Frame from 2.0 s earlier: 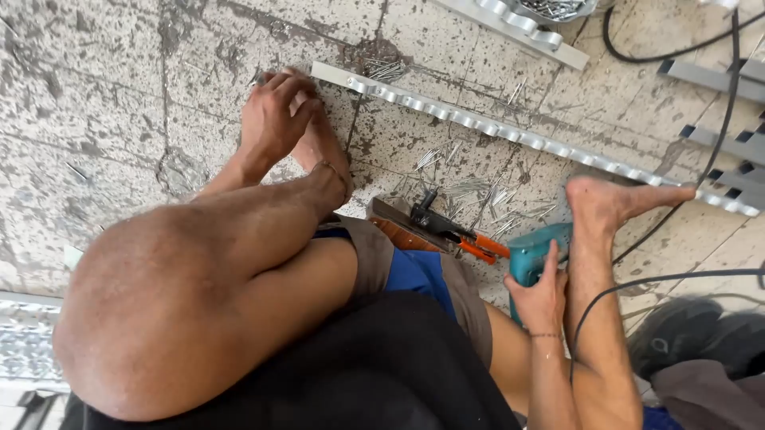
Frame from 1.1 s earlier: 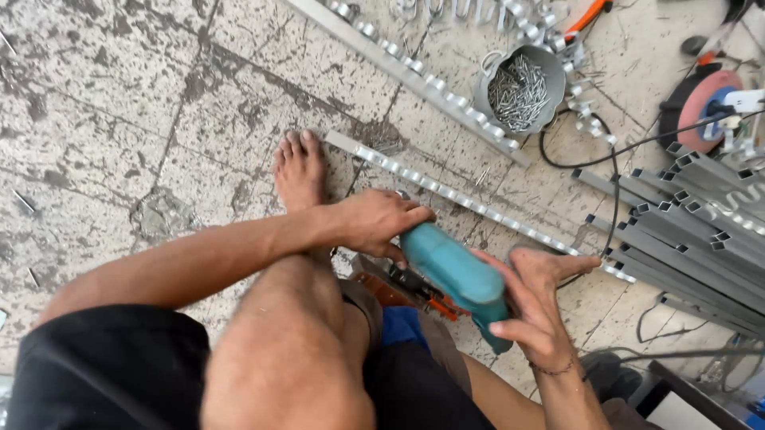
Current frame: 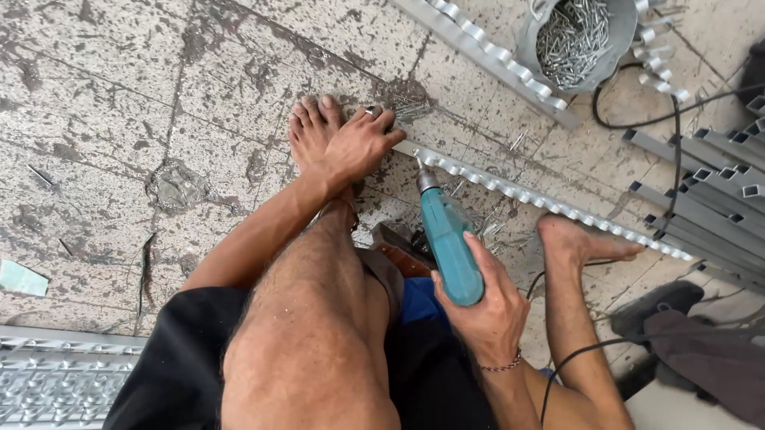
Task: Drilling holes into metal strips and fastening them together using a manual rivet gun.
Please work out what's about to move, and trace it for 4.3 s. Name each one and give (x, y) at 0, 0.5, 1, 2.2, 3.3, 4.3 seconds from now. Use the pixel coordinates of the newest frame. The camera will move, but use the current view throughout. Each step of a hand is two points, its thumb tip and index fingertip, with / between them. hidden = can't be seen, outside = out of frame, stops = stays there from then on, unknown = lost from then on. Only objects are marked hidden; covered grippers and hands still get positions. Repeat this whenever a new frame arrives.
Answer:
teal electric drill: (451, 242) (462, 246) (459, 243) (458, 235) (444, 226) (457, 241)
aluminium bar with wavy metal strip: (526, 196) (546, 202) (543, 204) (538, 202) stops
left hand: (389, 146)/(398, 139) (412, 150)/(417, 151) (411, 149)/(418, 151) (410, 147)/(414, 152) (404, 148)/(412, 152) (405, 151)/(413, 147)
right hand: (439, 278)/(470, 234) (442, 275)/(480, 238) (440, 268)/(476, 232) (443, 264)/(474, 224) (423, 269)/(447, 213) (446, 273)/(473, 231)

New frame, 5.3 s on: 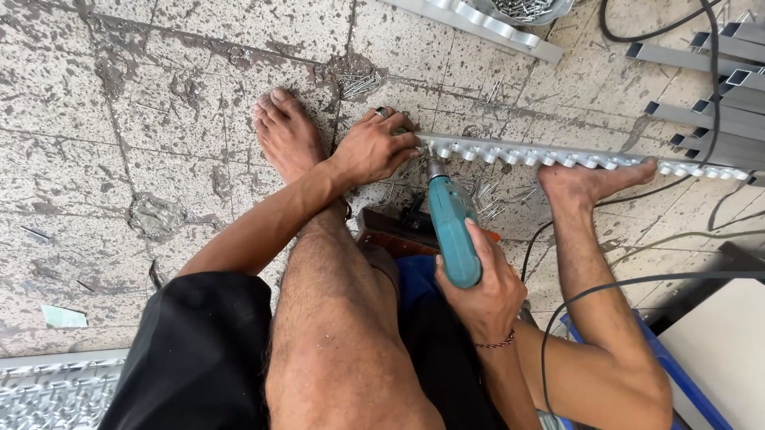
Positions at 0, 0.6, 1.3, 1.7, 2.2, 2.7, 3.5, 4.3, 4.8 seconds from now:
left hand: (417, 151)/(409, 145) (415, 151)/(405, 144) (404, 168)/(414, 123) (413, 154)/(409, 149) (412, 155)/(404, 153) (414, 156)/(404, 150) (401, 137)/(393, 136) stops
right hand: (437, 257)/(472, 214) (438, 255)/(473, 213) (440, 256)/(474, 210) (430, 257)/(450, 204) (420, 259)/(443, 204) (434, 258)/(453, 207) (440, 259)/(475, 216) (441, 258)/(476, 215) (437, 261)/(471, 219)

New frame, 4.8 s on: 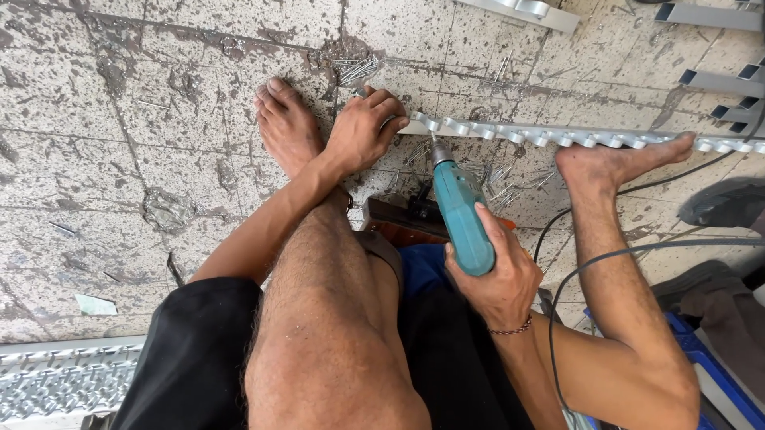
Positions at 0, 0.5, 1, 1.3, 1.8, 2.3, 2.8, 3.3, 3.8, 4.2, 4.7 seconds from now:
teal electric drill: (461, 215) (475, 218) (525, 275) (521, 283) (552, 273) (552, 300) stops
aluminium bar with wavy metal strip: (567, 136) (569, 135) (571, 137) (578, 139) (571, 133) (559, 149) (544, 143) (551, 140) (547, 141) (529, 153) (600, 115)
left hand: (406, 119)/(400, 119) (399, 118)/(394, 120) (386, 122)/(381, 121) (385, 122)/(381, 119) (384, 111)/(375, 114) (376, 114)/(369, 114) (374, 107)/(370, 107) (371, 117)/(366, 116) (369, 118)/(362, 110) (362, 133)/(367, 108) (374, 96)/(382, 66)
right hand: (446, 248)/(479, 202) (451, 243)/(473, 198) (488, 280)/(493, 242) (485, 291)/(485, 250) (534, 272)/(526, 227) (625, 183)/(633, 154) (509, 191)/(508, 140) (559, 185)/(564, 144) (514, 187)/(514, 142) (556, 179)/(589, 149) outside

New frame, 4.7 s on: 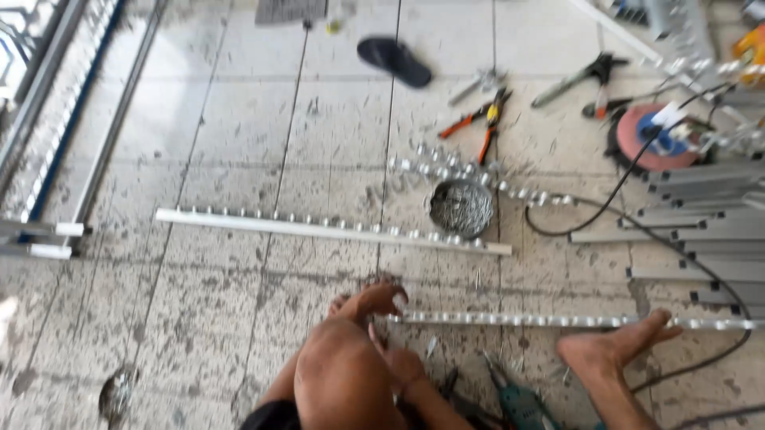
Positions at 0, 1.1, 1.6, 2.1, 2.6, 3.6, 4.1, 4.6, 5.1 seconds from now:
teal electric drill: (521, 404) (521, 404) (521, 404) (514, 422) (516, 403) (448, 353) (418, 328) (409, 321) (413, 320)
aluminium bar with wavy metal strip: (562, 320) (604, 327) (509, 334) (496, 335) (501, 329) (486, 323) (483, 320) (476, 318) (474, 315)
left hand: (400, 318)/(406, 302) (403, 335)/(403, 323) (354, 316)/(361, 310) (397, 330)/(407, 305) (435, 329)/(428, 320) (435, 321)/(430, 317) (431, 321)/(431, 318) (441, 328)/(433, 325) (437, 327)/(434, 330)
right hand: (650, 320)/(675, 332) (473, 377)/(475, 357) (485, 399)/(494, 378) outside/(551, 415) (569, 347)/(615, 346) (495, 405)/(504, 364) (466, 380)/(471, 340) (450, 382)/(453, 336) (450, 385)/(450, 339)

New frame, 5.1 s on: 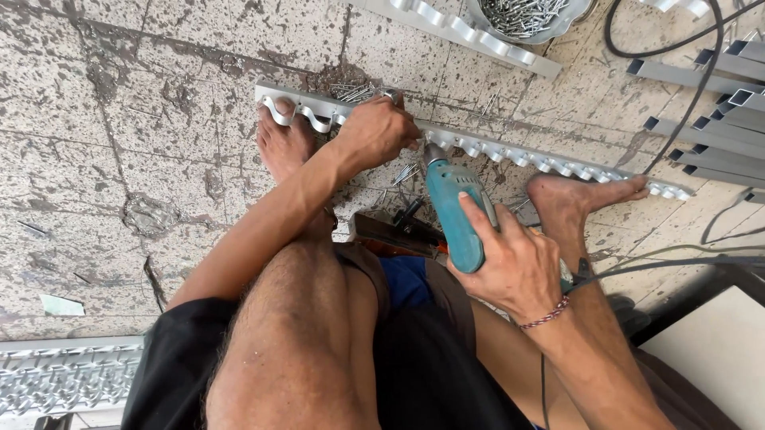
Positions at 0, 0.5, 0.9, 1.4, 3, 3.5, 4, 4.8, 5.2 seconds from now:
teal electric drill: (455, 209) (457, 216) (459, 211) (463, 212) (488, 231) stops
orange-handled rivet gun: (421, 232) (421, 232) (421, 232) (421, 232) (408, 234) (430, 268) (472, 238) (478, 231) (479, 234)
aluminium bar with wavy metal strip: (484, 145) (484, 146) (486, 148) (488, 149) (613, 251) stops
right hand: (446, 252)/(463, 195) (446, 258)/(458, 200) (449, 255)/(463, 195) (459, 252)/(477, 199) (409, 259)/(431, 240) (486, 267)/(429, 275) (517, 240)/(497, 236) (522, 249)/(482, 232) (517, 255)/(485, 228)

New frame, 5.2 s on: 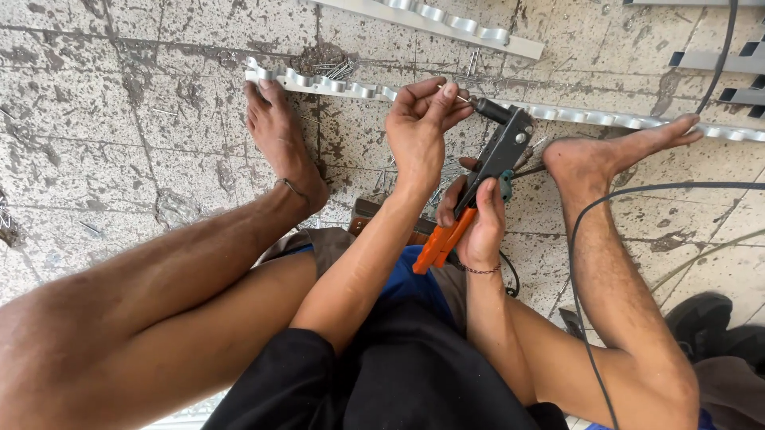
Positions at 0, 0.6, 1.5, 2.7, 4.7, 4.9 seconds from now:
orange-handled rivet gun: (480, 182) (488, 138) (447, 155) (424, 148) (444, 150) (439, 160)
aluminium bar with wavy metal strip: (532, 111) (532, 111) (479, 100) (458, 94) (531, 109) (543, 108)
left hand: (449, 92)/(441, 84) (478, 88)/(454, 84) (401, 93)/(397, 80) (394, 84)/(395, 81) (413, 98)/(414, 93) (410, 100)/(418, 89)
right hand: (493, 179)/(464, 159) (444, 210)/(478, 174) (431, 155)/(442, 151) (408, 153)/(427, 155) (611, 161)/(612, 162) (423, 189)/(432, 203)

